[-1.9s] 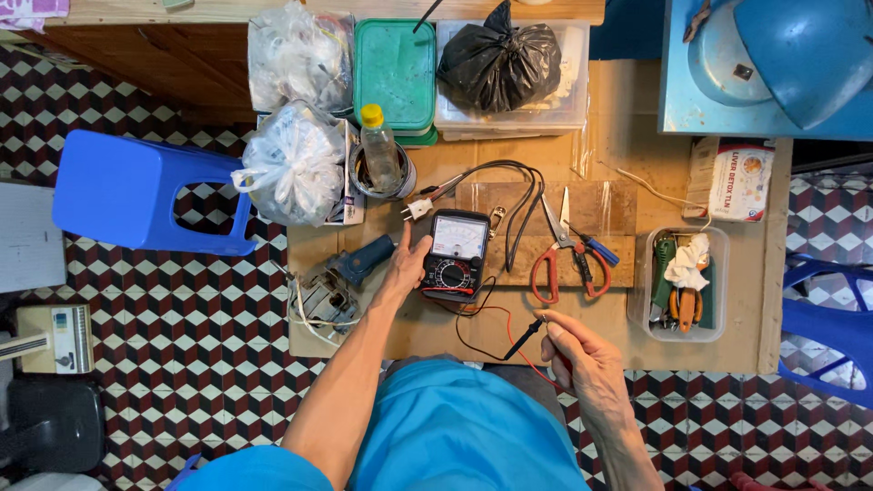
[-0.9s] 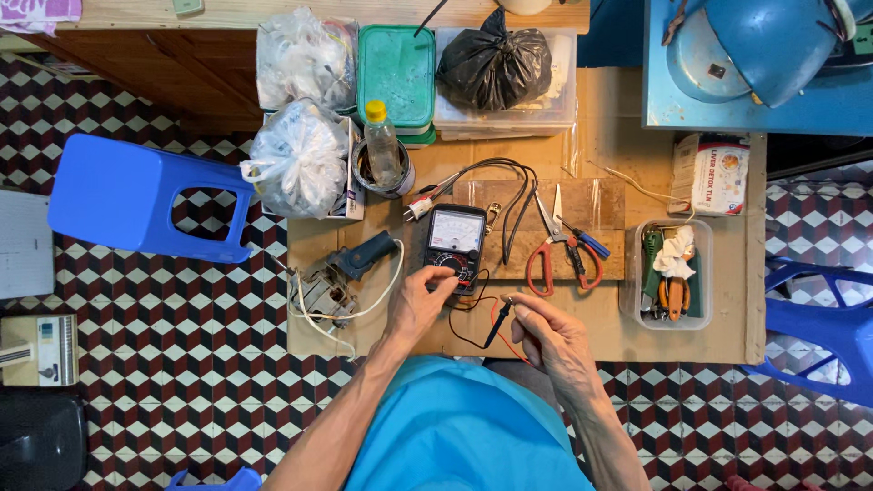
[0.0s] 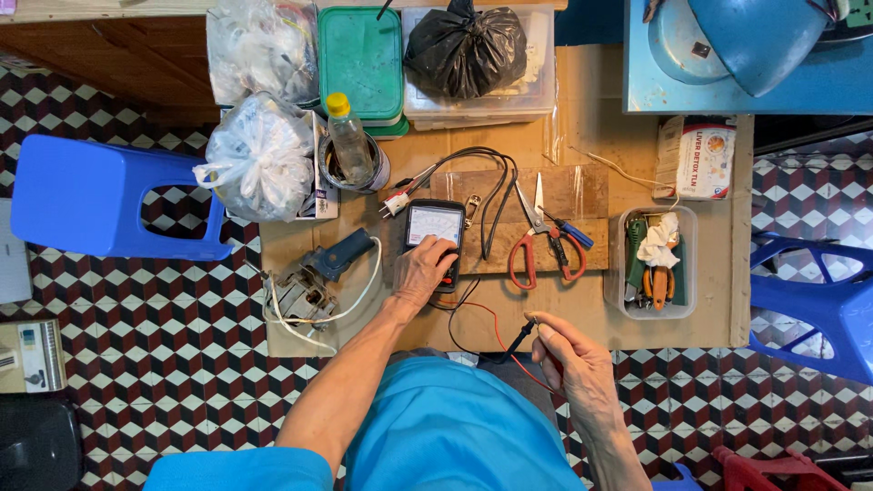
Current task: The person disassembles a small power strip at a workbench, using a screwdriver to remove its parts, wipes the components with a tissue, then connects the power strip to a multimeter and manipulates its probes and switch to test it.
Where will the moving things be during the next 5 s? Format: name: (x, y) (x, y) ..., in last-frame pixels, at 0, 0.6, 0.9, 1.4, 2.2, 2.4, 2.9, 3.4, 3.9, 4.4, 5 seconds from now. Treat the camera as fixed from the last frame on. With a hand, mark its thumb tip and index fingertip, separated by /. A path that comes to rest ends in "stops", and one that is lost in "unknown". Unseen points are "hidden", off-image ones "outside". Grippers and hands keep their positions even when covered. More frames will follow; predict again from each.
black multimeter probe: (518, 340) (514, 342) (513, 343) (513, 342) (511, 343) (511, 343) (512, 343) (497, 328) (456, 321) (471, 323) (518, 292)
red multimeter probe: hidden (548, 360) (548, 360) (547, 360) (543, 362) (544, 362) (545, 361) (535, 343) (513, 322) (506, 321) (526, 307)
left hand: (460, 253)/(456, 243) (459, 254)/(458, 243) (459, 254)/(458, 243) (459, 255)/(459, 243) (459, 253)/(458, 243) (458, 254)/(459, 243) (459, 254)/(460, 243) (482, 305)/(492, 300) (467, 307)/(471, 287) (454, 282)/(468, 287) (446, 293)/(449, 274)
right hand: (547, 330)/(530, 316) (545, 332)/(528, 317) (544, 331)/(527, 318) (542, 332)/(527, 318) (541, 333)/(525, 318) (541, 333)/(525, 318) (541, 333)/(526, 320) (530, 316)/(513, 301) (513, 294)/(493, 290) (492, 319)/(493, 315) (513, 312)/(508, 307)

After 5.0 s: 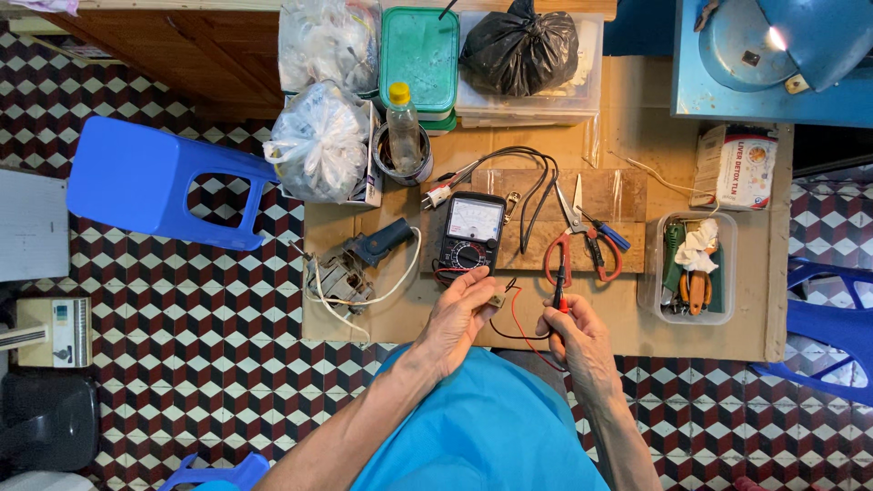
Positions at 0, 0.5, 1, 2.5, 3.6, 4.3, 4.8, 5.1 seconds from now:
black multimeter probe: (558, 291) (556, 291) (532, 299) (528, 292) (514, 296) (510, 293) stops
red multimeter probe: (565, 306) (554, 307) (544, 309) (542, 306) (529, 310) stops
small beige switch component: hidden (496, 283) (500, 273) (509, 270) (504, 261) (491, 255) (490, 261) (493, 267)
left hand: (486, 288)/(487, 271) (482, 277)/(492, 268) (481, 268)/(489, 266) (489, 267)/(507, 255) (491, 272)/(501, 260) (477, 269)/(497, 256) (479, 273)/(494, 263) (492, 283)/(501, 259)
right hand: (552, 309)/(547, 305) (558, 303)/(539, 302) (535, 313)/(523, 311) (530, 306)/(520, 295) (518, 311)/(509, 325) (513, 308)/(503, 305) stops

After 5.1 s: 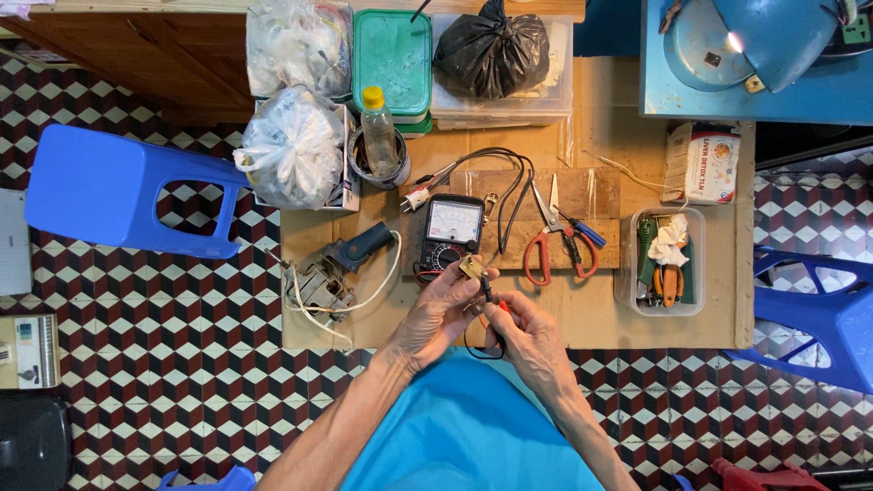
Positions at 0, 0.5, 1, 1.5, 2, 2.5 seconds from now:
black multimeter probe: (487, 289) (486, 294) (471, 272) (477, 277) (478, 282) (475, 287)
small beige switch component: (471, 267) (473, 260) (484, 265) (486, 273) (489, 278) (489, 286)
right hand: (491, 307)/(482, 309) (482, 307)/(476, 291) (507, 289)/(499, 265) (509, 290)/(499, 273) stops

